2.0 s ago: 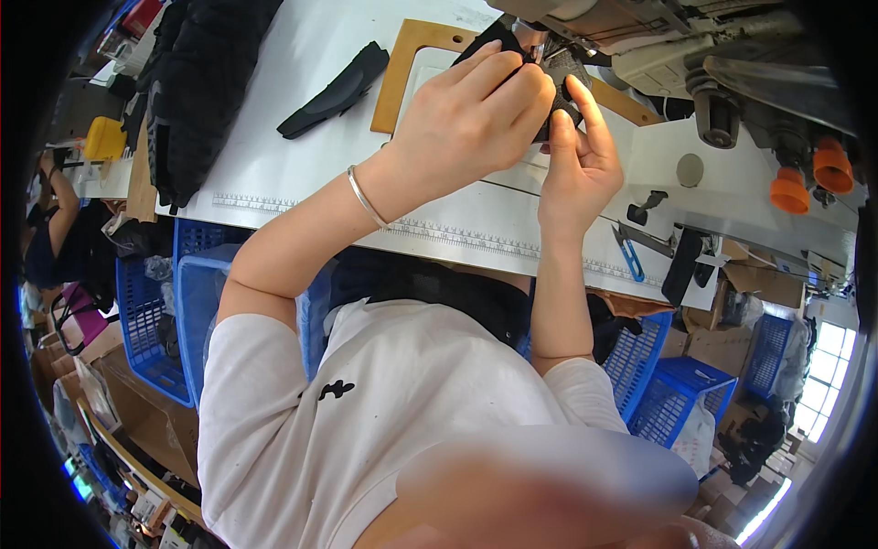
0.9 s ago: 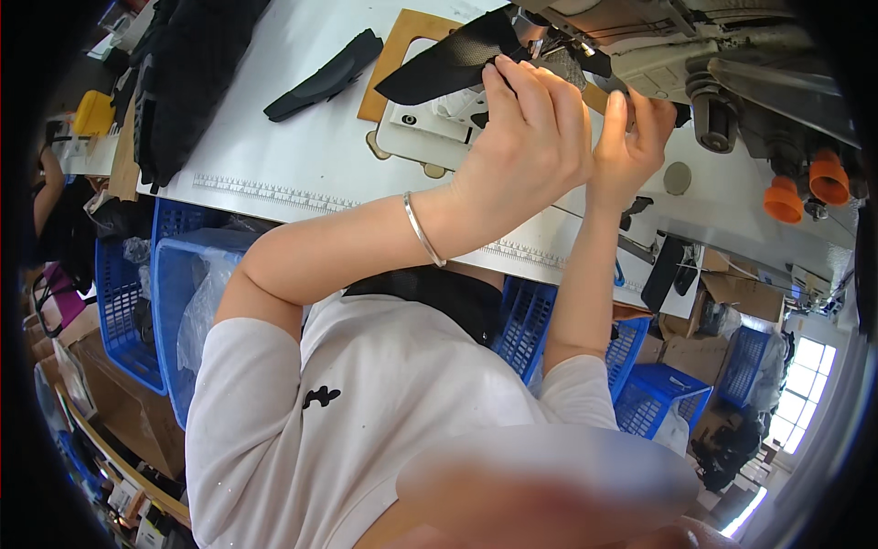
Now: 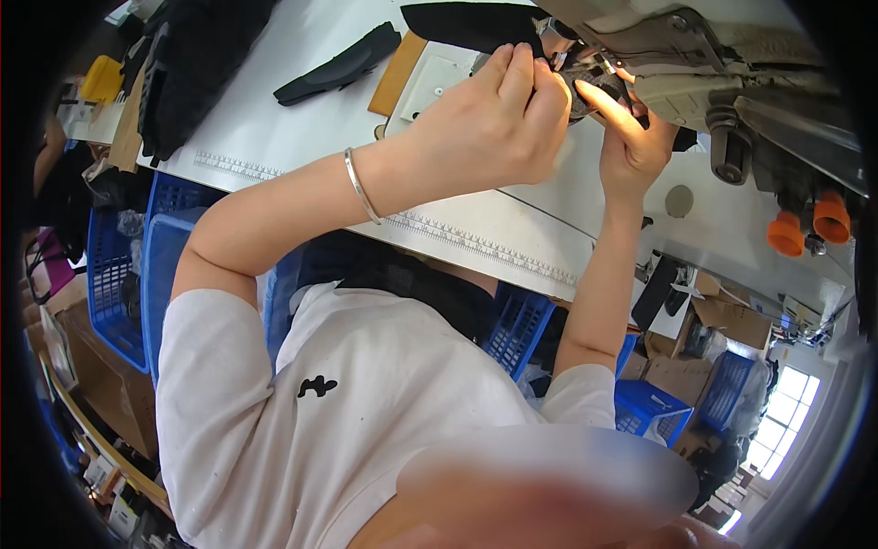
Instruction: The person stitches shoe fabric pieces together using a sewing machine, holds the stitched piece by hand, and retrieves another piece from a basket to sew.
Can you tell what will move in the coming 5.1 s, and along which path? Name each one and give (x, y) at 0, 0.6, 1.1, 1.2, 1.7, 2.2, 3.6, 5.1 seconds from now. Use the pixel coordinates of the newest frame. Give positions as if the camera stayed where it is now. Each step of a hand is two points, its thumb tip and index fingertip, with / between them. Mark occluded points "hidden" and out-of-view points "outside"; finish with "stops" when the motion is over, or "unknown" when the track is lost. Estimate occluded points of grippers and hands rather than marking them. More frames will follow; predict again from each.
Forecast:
black fabric shoe upper: (535, 41) (555, 63) (544, 62) (541, 62) (515, 102) (517, 92) (509, 82) (540, 63)
left hand: (522, 99)/(538, 79) (523, 115)/(541, 95) (510, 103)/(535, 88) (503, 94)/(532, 82) (494, 77)/(530, 67) (496, 51)/(524, 44) (495, 65)/(529, 53) (497, 95)/(530, 82)
right hand: (611, 103)/(582, 79) (601, 135)/(573, 94) (583, 151)/(555, 97) (581, 155)/(553, 97) (565, 157)/(553, 92) (558, 157)/(561, 97) (555, 145)/(559, 95) (600, 95)/(594, 68)

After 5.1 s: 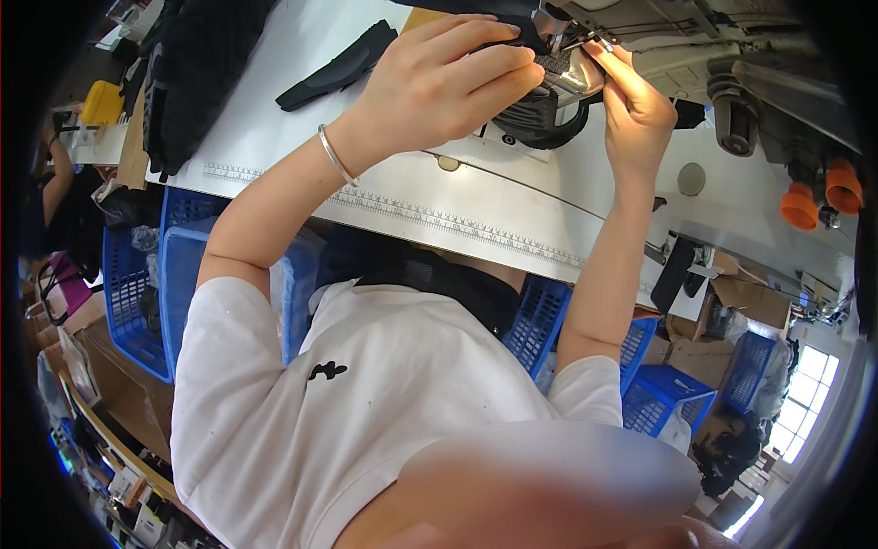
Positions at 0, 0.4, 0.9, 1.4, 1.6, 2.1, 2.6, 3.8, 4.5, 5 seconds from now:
black fabric shoe upper: (538, 48) (537, 48) (536, 44) (536, 43) (536, 45) (538, 83) (553, 76) (557, 76) (558, 77) (565, 90)
left hand: (497, 83)/(528, 67) (505, 86)/(535, 74) (508, 73)/(527, 55) (515, 57)/(532, 52) (514, 62)/(529, 64) (470, 86)/(515, 67) (511, 105)/(543, 83) (519, 104)/(545, 87) (521, 110)/(544, 95) (521, 111)/(544, 96)
right hand: (602, 76)/(594, 48) (603, 73)/(595, 49) (601, 73)/(592, 46) (602, 77)/(593, 47) (601, 80)/(592, 50) (542, 143)/(561, 103) (568, 118)/(570, 86) (556, 117)/(571, 80) (560, 124)/(571, 81) (565, 126)/(576, 80)

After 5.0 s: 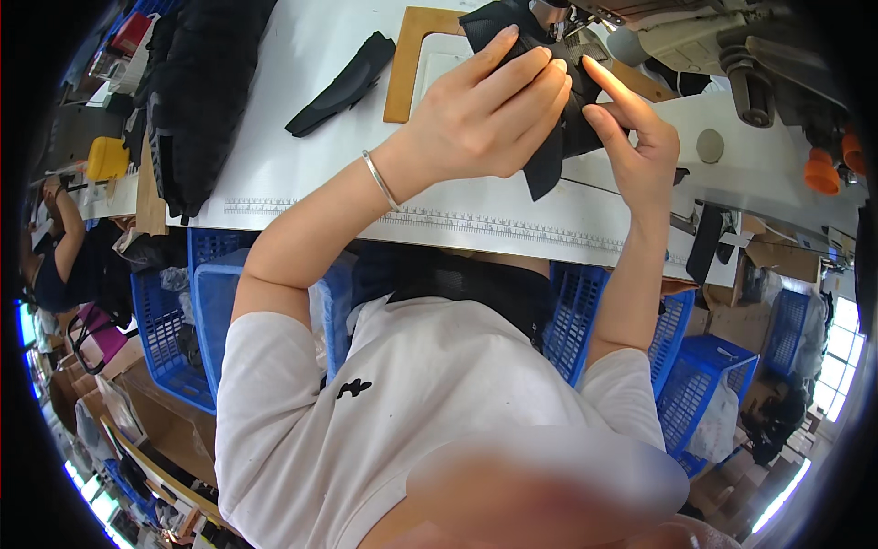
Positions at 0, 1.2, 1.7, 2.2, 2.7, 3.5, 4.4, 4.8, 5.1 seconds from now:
black fabric shoe upper: (573, 75) (570, 67) (566, 59) (566, 72) (570, 55) (566, 51) (560, 51) (557, 57) (556, 58)
left hand: (534, 103)/(554, 85) (543, 94)/(568, 58) (530, 89)/(552, 62) (532, 89)/(543, 52) (509, 72)/(532, 48) (543, 91)/(546, 65) (521, 83)/(545, 58) (518, 67)/(535, 43) (517, 64)/(530, 39)
right hand: (579, 112)/(582, 63) (553, 103)/(582, 53) (543, 105)/(577, 50) (537, 109)/(582, 59) (537, 110)/(578, 58) (573, 88)/(574, 63) (565, 93)/(566, 68) stops

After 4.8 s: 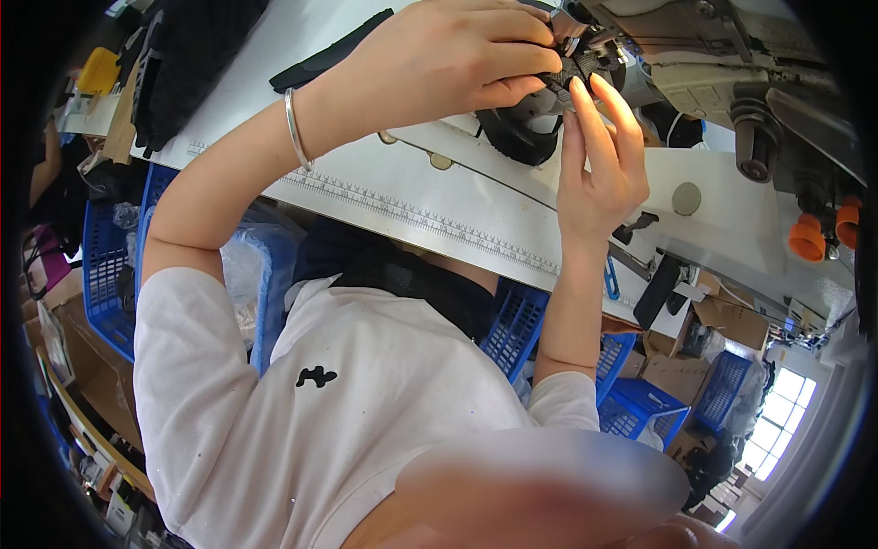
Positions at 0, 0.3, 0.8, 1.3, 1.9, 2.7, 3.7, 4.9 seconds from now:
black fabric shoe upper: (562, 75) (561, 76) (547, 62) (547, 56) (546, 59) (541, 83) (555, 89) (578, 86)
left hand: (521, 74)/(546, 54) (521, 70)/(543, 50) (531, 62)/(537, 38) (534, 65)/(548, 41) (534, 63)/(542, 44) (507, 70)/(540, 76) (524, 60)/(561, 57) (540, 139)/(561, 94)
right hand: (558, 111)/(565, 86) (560, 107)/(567, 83) (567, 95)/(574, 73) (566, 93)/(574, 73) (565, 95)/(571, 77) (560, 108)/(560, 84) (577, 106)/(575, 78) (597, 96)/(593, 63)

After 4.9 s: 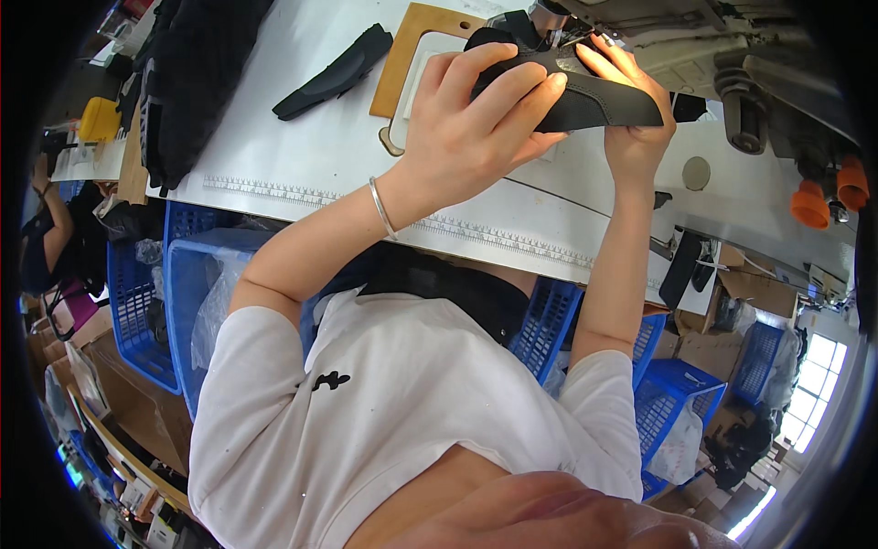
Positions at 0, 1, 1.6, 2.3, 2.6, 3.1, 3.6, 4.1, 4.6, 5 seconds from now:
black fabric shoe upper: (569, 75) (573, 73) (574, 71) (576, 72) (569, 63) (568, 67) (567, 73) (559, 82) (548, 88) (545, 90)
left hand: (541, 133)/(552, 87) (551, 121)/(558, 87) (548, 121)/(556, 80) (529, 109)/(534, 81) (527, 111)/(549, 77) (525, 107)/(547, 76) (517, 97)/(545, 67) (506, 82)/(546, 63) (511, 89)/(533, 68) (514, 78)/(535, 49)
right hand: (591, 82)/(580, 49) (601, 82)/(601, 77) (609, 90)/(614, 87) (612, 113)/(619, 87) (610, 128)/(609, 87) (597, 143)/(592, 100) (564, 153)/(569, 99) (564, 137)/(575, 88) (545, 133)/(559, 82) (531, 166)/(547, 119)

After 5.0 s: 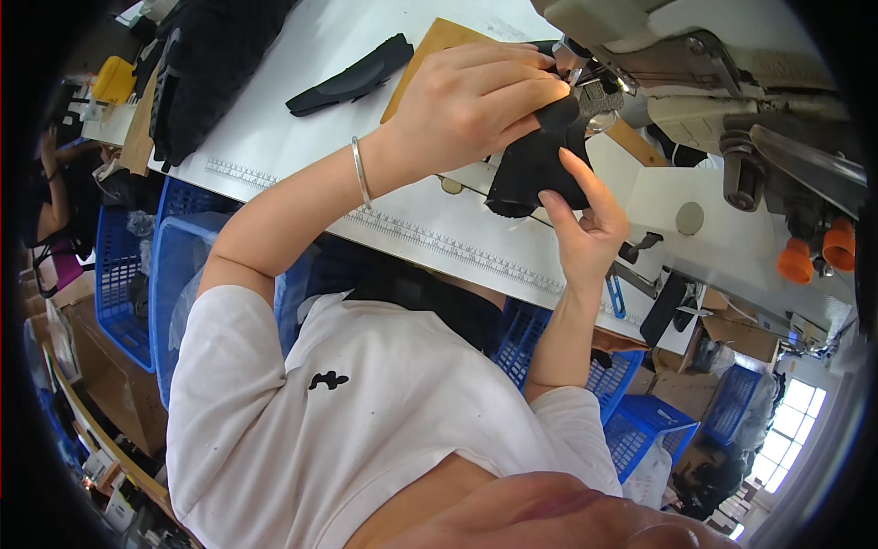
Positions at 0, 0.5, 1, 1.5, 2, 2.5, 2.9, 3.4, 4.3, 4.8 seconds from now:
black fabric shoe upper: (556, 124) (560, 124) (560, 126) (565, 125) (564, 123) (571, 121) (577, 115) (583, 102) (581, 88) (585, 85)
left hand: (527, 108)/(552, 84) (519, 111)/(547, 93) (517, 104)/(546, 91) (507, 100)/(537, 91) (507, 109)/(536, 98) (504, 101)/(541, 82) (516, 89)/(549, 79) (523, 94)/(549, 79) (525, 100)/(552, 88) (471, 77)/(491, 78)
right hand: (531, 195)/(553, 152) (528, 200)/(542, 164) (536, 204)/(556, 168) (546, 196)/(563, 165) (552, 181)/(566, 154) (564, 167)/(573, 142) (575, 157)/(587, 128) (551, 180)/(561, 121) (616, 140)/(600, 89) (617, 136)/(602, 87)

